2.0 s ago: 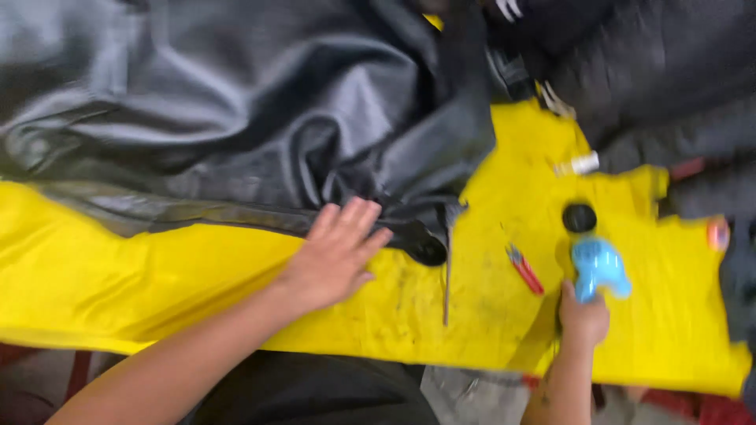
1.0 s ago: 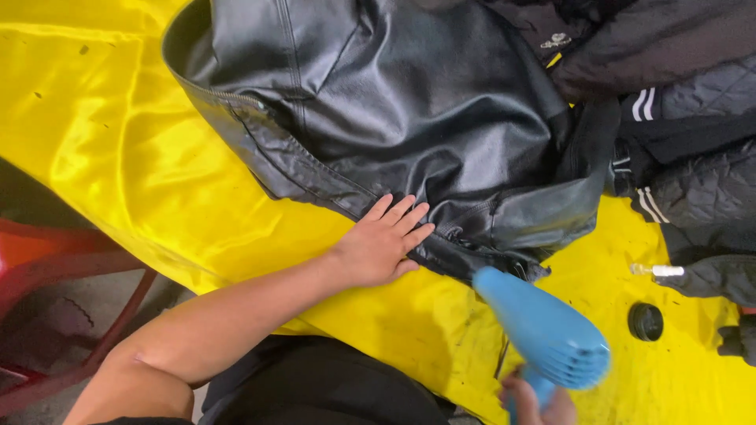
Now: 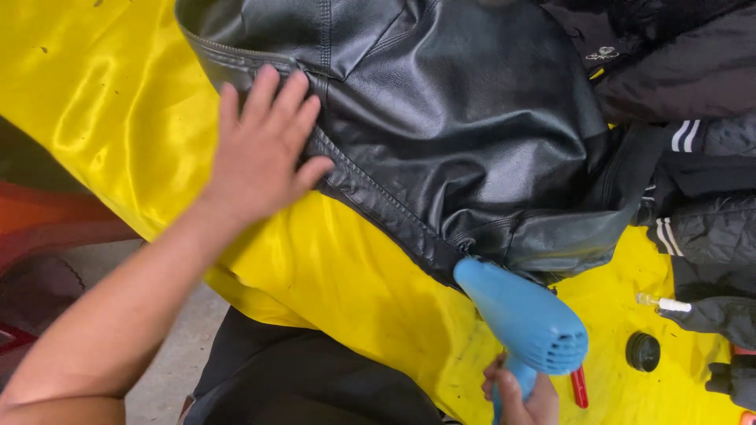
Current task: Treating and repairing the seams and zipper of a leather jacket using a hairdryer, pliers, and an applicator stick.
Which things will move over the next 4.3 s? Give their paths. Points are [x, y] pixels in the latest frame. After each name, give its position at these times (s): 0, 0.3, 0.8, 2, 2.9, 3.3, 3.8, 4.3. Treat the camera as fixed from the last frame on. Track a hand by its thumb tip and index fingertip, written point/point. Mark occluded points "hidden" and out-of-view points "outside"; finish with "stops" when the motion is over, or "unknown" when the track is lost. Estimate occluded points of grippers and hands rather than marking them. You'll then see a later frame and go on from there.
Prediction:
black leather jacket: [437, 124] [427, 119] [426, 120] [456, 122] [448, 107] [454, 105] [433, 122] [426, 143]
blue hairdryer: [526, 319] [478, 292] [517, 305] [399, 242] [472, 274] [442, 253] [497, 286] [551, 319]
left hand: [333, 164]/[315, 96] [310, 120]/[279, 48] [277, 93]/[268, 57] [259, 93]/[252, 54] [234, 154]/[251, 152] [327, 211]/[338, 185] [379, 285]/[385, 237] [338, 269]/[336, 216]
right hand: [505, 365]/[491, 371] [453, 346]/[448, 344] [495, 350]/[490, 347] [382, 306]/[379, 312] [459, 327]/[447, 323] [426, 316]/[413, 310] [487, 349]/[466, 349] [541, 375]/[519, 374]

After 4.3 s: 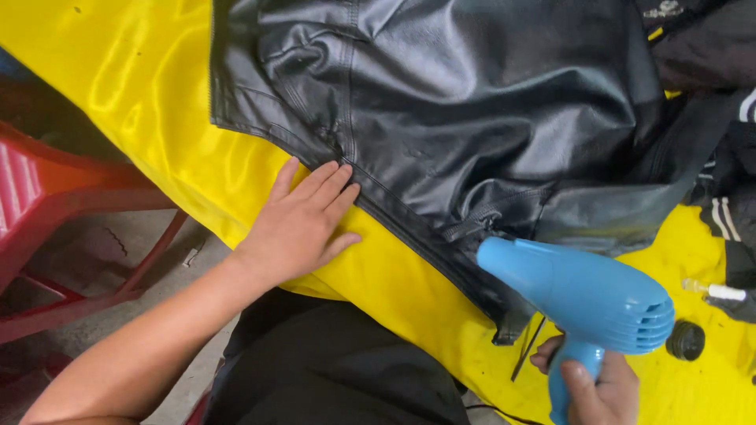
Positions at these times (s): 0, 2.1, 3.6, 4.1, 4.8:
black leather jacket: [455, 100] [456, 117] [456, 117] [456, 117] [446, 153]
blue hairdryer: [585, 297] [599, 353] [666, 417] [662, 412] [662, 412]
applicator stick with dark swab: [530, 342] [530, 342] [530, 342] [526, 341] [561, 306]
left hand: [359, 238]/[358, 184] [456, 323]/[461, 258] [455, 359]/[480, 334] [408, 239]/[424, 192] [433, 297]/[475, 258]
right hand: [571, 355]/[546, 353] [577, 412]/[563, 363] [637, 421]/outside [536, 346]/[533, 324] [515, 305]/[547, 289]

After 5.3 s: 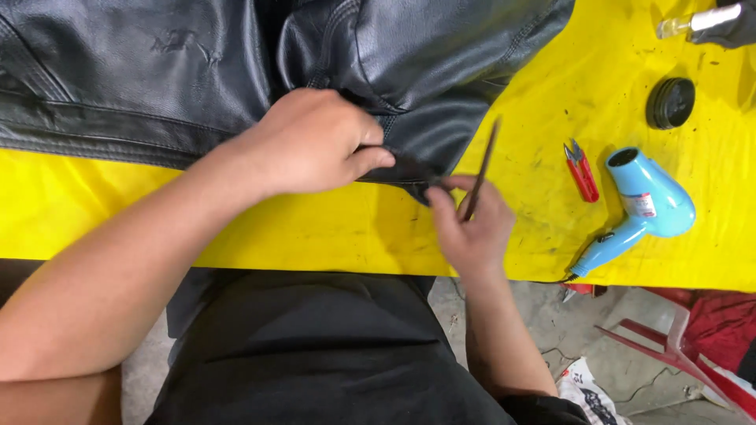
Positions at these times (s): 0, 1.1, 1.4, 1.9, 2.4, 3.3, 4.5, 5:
black leather jacket: [272, 65] [261, 32] [254, 28] outside outside outside outside outside
red thread snips: [580, 171] [577, 162] [572, 168] [464, 83] [469, 88] [489, 87] [439, 123] [516, 121]
applicator stick with dark swab: [480, 179] [516, 148] stops
left hand: [391, 160]/[345, 163] [378, 120]/[389, 122] [380, 110]/[395, 110] [378, 89]/[365, 100] [385, 103]/[397, 103] [335, 85]/[355, 83] [351, 68]/[364, 71] [302, 79]/[321, 76]
right hand: [436, 191]/[446, 185] [561, 173]/[586, 153] [564, 166]/[579, 150] [420, 59]/[432, 71] [426, 78]/[439, 63] [469, 52]/[470, 51] [386, 164]/[414, 69] [499, 73]/[503, 71]

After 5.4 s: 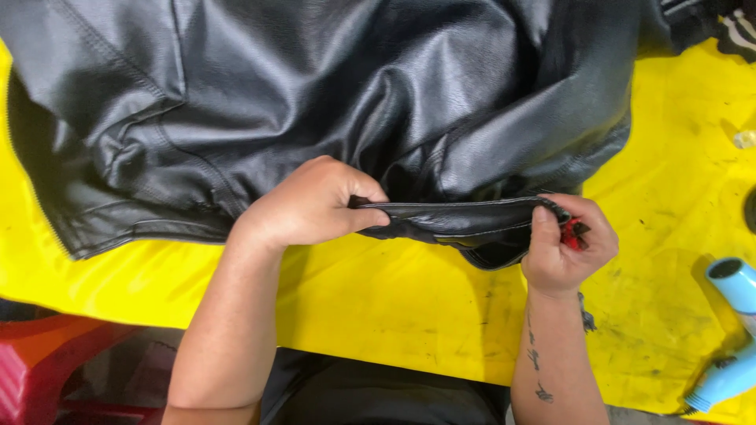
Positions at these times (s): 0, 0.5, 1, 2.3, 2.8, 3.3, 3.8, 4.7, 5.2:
black leather jacket: [343, 100] [340, 89] [338, 94] [246, 120] [229, 127] [231, 119] [238, 119] [277, 100] [273, 99]
red thread snips: [573, 233] [571, 220] [585, 218] [304, 266] [313, 265] [319, 267] [345, 243] stops
left hand: [384, 219]/[391, 216] [261, 239]/[278, 228] [227, 231]/[228, 232] [116, 250]/[107, 228] [56, 258]/[58, 233] [64, 274]/[65, 237] [55, 256]/[60, 266] [83, 182]/[102, 202] [75, 186]/[97, 206]
right hand: [546, 202]/[548, 200] [544, 198]/[547, 193] [562, 197]/[567, 199] [281, 266]/[280, 248] [288, 264]/[290, 245] [291, 267]/[294, 247] [321, 247]/[338, 256] stops

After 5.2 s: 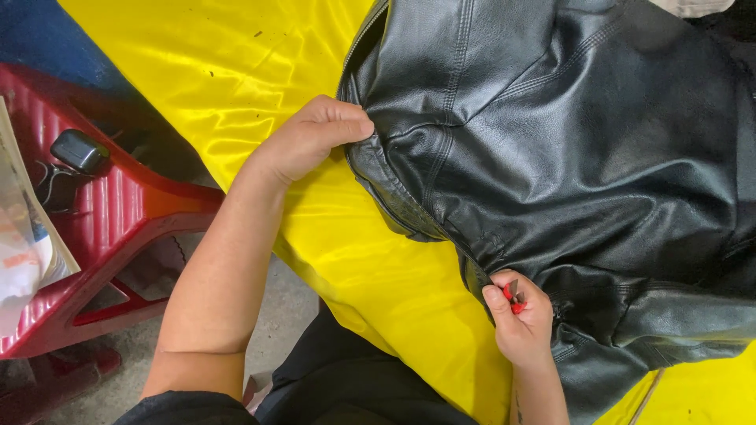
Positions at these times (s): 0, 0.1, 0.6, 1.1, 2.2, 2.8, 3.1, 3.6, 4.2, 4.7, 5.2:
black leather jacket: [573, 171] [574, 172] [569, 172] [570, 176] hidden [580, 244] [549, 240] [542, 251] [558, 256] [567, 250] [586, 248]
red thread snips: [514, 297] [513, 298] [508, 298] [505, 299] hidden [548, 359] [502, 296] [502, 302] [507, 306] stops
left hand: [374, 128]/[372, 151] [372, 128]/[362, 150] [401, 154]/[389, 136] [370, 130]/[377, 151] [529, 294]/[558, 280] [408, 281]/[407, 225] [366, 269]/[360, 207] [375, 259]/[372, 243] [396, 239]/[382, 171] [383, 241]/[386, 178] [406, 283]/[412, 230]

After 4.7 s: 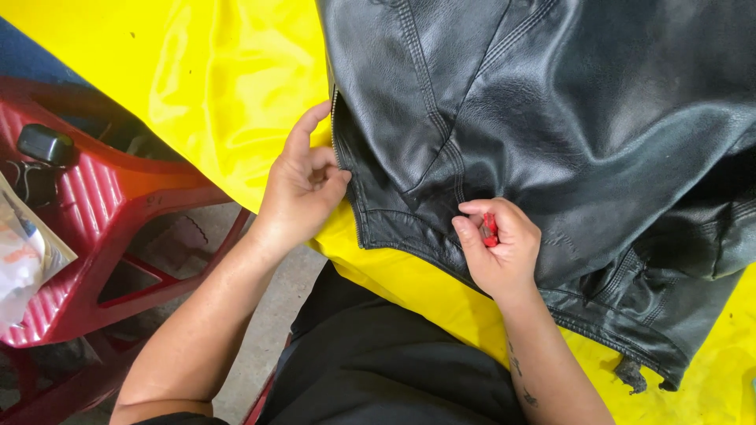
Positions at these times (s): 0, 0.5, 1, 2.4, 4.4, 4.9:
black leather jacket: [549, 153] [570, 146] [577, 143] [557, 148] outside outside
left hand: [347, 181]/[332, 110] [375, 221]/[373, 163] [387, 229]/[397, 193] [356, 223]/[359, 231] [473, 288]/[459, 190] outside

